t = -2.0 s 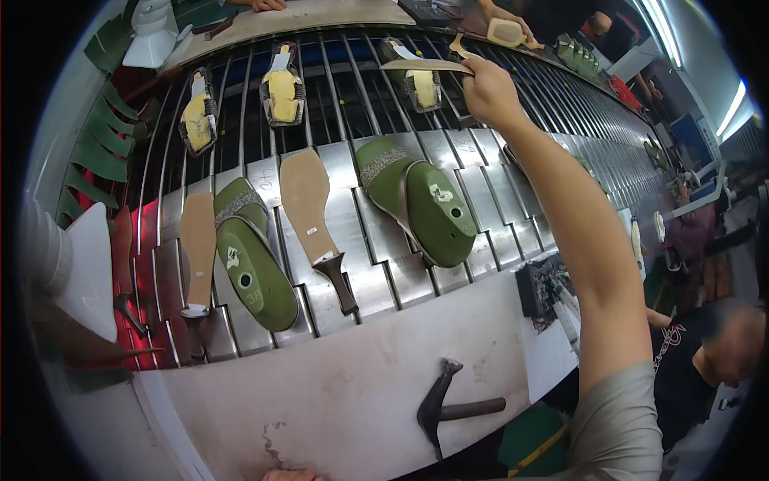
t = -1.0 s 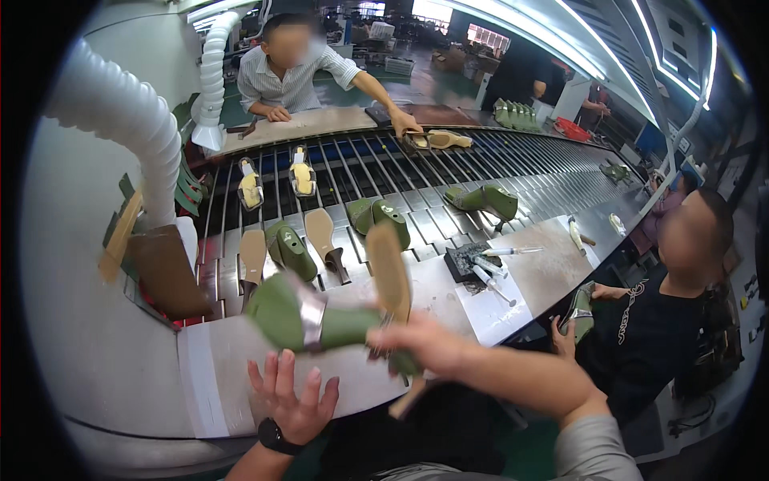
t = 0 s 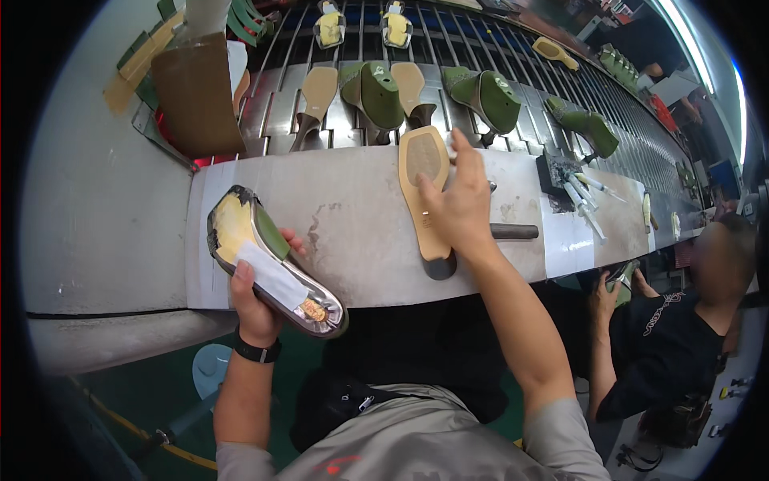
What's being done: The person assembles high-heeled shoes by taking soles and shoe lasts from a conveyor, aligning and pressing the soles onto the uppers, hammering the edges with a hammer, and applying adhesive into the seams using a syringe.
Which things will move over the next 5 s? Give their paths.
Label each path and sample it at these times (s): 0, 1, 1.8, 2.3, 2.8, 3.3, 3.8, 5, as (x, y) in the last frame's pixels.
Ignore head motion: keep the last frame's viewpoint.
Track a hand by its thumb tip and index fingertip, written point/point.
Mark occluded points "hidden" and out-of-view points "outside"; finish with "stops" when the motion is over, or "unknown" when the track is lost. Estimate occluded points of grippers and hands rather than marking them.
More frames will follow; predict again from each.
tan sole with metallic high heel: (425, 198) (447, 242) (441, 362) (427, 340) (425, 348) (436, 364) (457, 356) (463, 325)
green shoe last with metallic upper: (272, 262) (297, 206) (403, 269) (388, 289) (382, 308) (397, 315) (418, 305) (410, 285)
left hand: (239, 258)/(277, 224) (283, 220)/(297, 155) (406, 232)/(407, 141) (366, 301)/(434, 218) (429, 402)/(451, 252) (423, 358)/(457, 277) (425, 336)/(474, 247) (412, 339)/(459, 214)
right hand: (429, 169)/(452, 142) (457, 296)/(460, 293) (430, 384)/(429, 379) (428, 367)/(413, 368) (426, 375)/(416, 377) (427, 386)/(421, 388) (457, 370)/(441, 378) (475, 343)/(457, 327)

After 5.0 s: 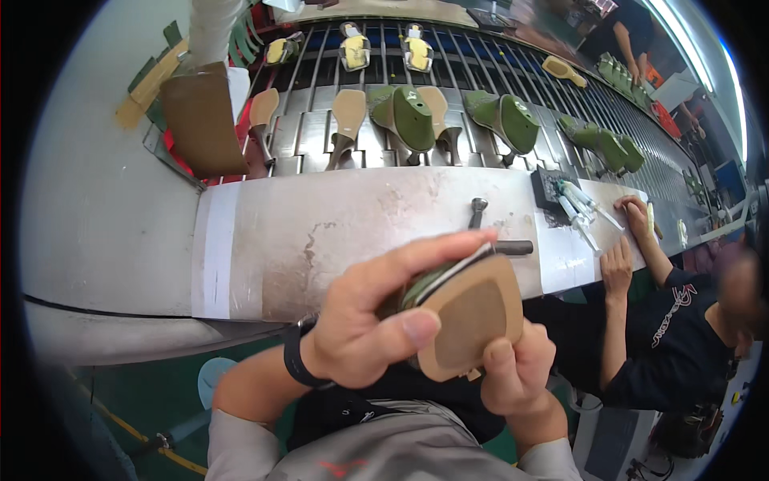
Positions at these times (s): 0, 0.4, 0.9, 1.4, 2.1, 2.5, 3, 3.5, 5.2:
tan sole with metallic high heel: (472, 320) (390, 382) (335, 368) (401, 260) (350, 257) (394, 272) (442, 253) (445, 278) (388, 292)
green shoe last with metallic upper: (430, 286) (375, 333) (361, 319) (370, 286) (388, 237) (396, 272) (455, 280) (461, 298) (328, 259)
left hand: (430, 320)/(469, 230) (355, 343)/(363, 314) (314, 312)/(303, 279) (392, 126)/(412, 114) (331, 138)/(363, 118) (406, 173)/(442, 143) (341, 254)/(370, 246) (402, 315)/(392, 258) (319, 182)/(319, 176)
right hand: (482, 338)/(469, 327) (399, 397)/(418, 401) (362, 388)/(390, 391) (420, 275)/(405, 282) (367, 288)/(383, 315) (442, 249)/(452, 224) (550, 223)/(522, 218) (553, 269)/(525, 259) (388, 337)/(396, 310)

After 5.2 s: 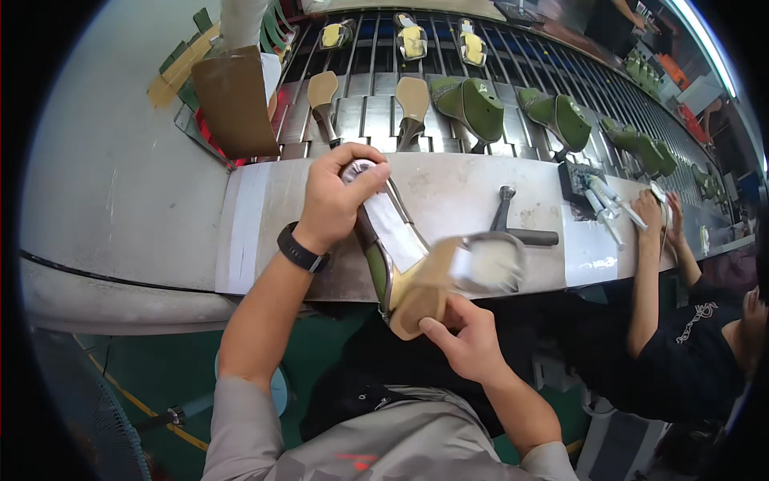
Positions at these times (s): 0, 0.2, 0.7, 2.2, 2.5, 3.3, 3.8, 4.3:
tan sole with metallic high heel: (439, 279) (443, 301) (415, 253) (410, 226) (412, 235) (426, 237) (425, 241) (429, 244)
green shoe last with metallic upper: (387, 247) (409, 250) (390, 250) (380, 239) (381, 246) (391, 244) (390, 245) (394, 251)
left hand: (383, 171)/(381, 164) (422, 193)/(419, 181) (421, 201)/(420, 184) (401, 143)/(406, 161) (402, 148)/(410, 163) (411, 147)/(412, 155) stops
right hand: (437, 323)/(444, 297) (461, 281)/(478, 221) (424, 240)/(415, 194) (412, 183)/(419, 164) (409, 174)/(423, 170) (397, 197)/(407, 195) (400, 203)/(403, 190) (410, 214)/(408, 212)

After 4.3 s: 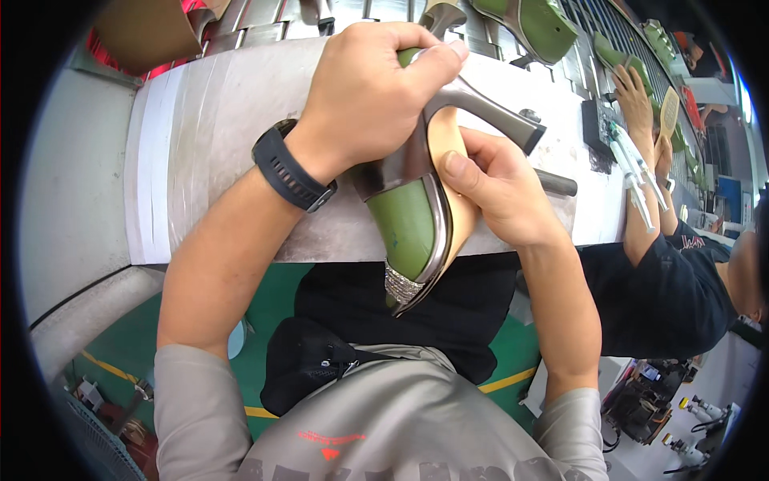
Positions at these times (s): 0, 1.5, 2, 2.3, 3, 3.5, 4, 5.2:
tan sole with metallic high heel: (454, 192) (380, 168) (368, 238) (363, 240) (357, 281) (422, 196) (443, 207) (441, 278)
green shoe last with metallic upper: (402, 198) (388, 184) (365, 186) (365, 184) (362, 193) (403, 162) (411, 185) (435, 155)
black cobbler's hammer: (543, 180) (543, 180) (543, 180) (543, 180) (543, 180) (543, 180) (536, 235) (600, 107)
left hand: (449, 52)/(437, 64) (331, 222)/(273, 130) (362, 262)/(342, 183) (362, 262)/(341, 189) (363, 263)/(360, 209) (403, 242)/(379, 142) (434, 217)/(428, 112) (451, 172)/(447, 103)
right hand: (434, 150)/(417, 139) (428, 180)/(452, 112) (420, 216)/(428, 158) (406, 224)/(412, 153) (393, 251)/(407, 168) (536, 170)/(549, 135) (508, 204)/(518, 167) (536, 114)/(511, 94)

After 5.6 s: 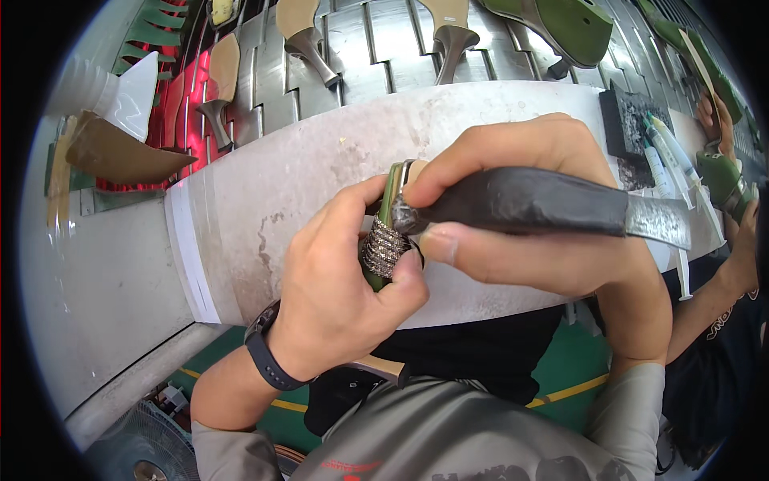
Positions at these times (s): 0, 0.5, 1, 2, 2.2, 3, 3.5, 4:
tan sole with metallic high heel: (379, 366) (403, 278) (402, 247) (344, 351) (341, 350) (401, 300) (411, 246) (415, 231)
green shoe last with metallic upper: (379, 259) (379, 270) (359, 276) (344, 289) (355, 284) (376, 277) stops
black cobbler's hammer: (535, 202) (491, 277) (428, 378) (357, 405) (344, 397) (443, 382) (436, 309) (424, 244)
left hand: (404, 254)/(387, 179) (371, 221)/(384, 185) (373, 220)/(385, 191) (333, 275)/(341, 232) (342, 280)/(344, 241) (405, 302)/(371, 187) (395, 298)/(369, 193) (397, 302)/(371, 192)
right hand: (448, 241)/(429, 197) (439, 282)/(421, 233) (421, 334)/(412, 301) (386, 365)/(382, 345) (372, 374)/(367, 350) (454, 338)/(452, 294) (438, 307)/(437, 268) (437, 290)/(427, 243)

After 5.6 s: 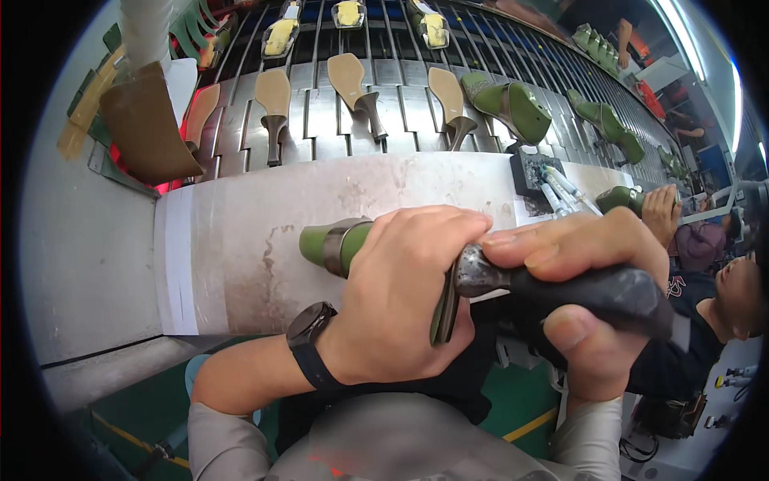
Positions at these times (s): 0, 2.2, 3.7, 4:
tan sole with metallic high heel: (454, 315) (371, 246) (383, 256) (389, 268)
green shoe last with metallic upper: (367, 255) (342, 263) (343, 272) (344, 272)
black cobbler's hammer: (577, 295) (446, 408) (431, 231) (396, 211)
left hand: (448, 282)/(478, 212) (388, 316)/(388, 300) (392, 341)/(392, 330) (394, 342)/(393, 330)
right hand: (547, 354)/(551, 258) (419, 416)/(424, 388) (405, 254)/(403, 244) (371, 204)/(381, 199)

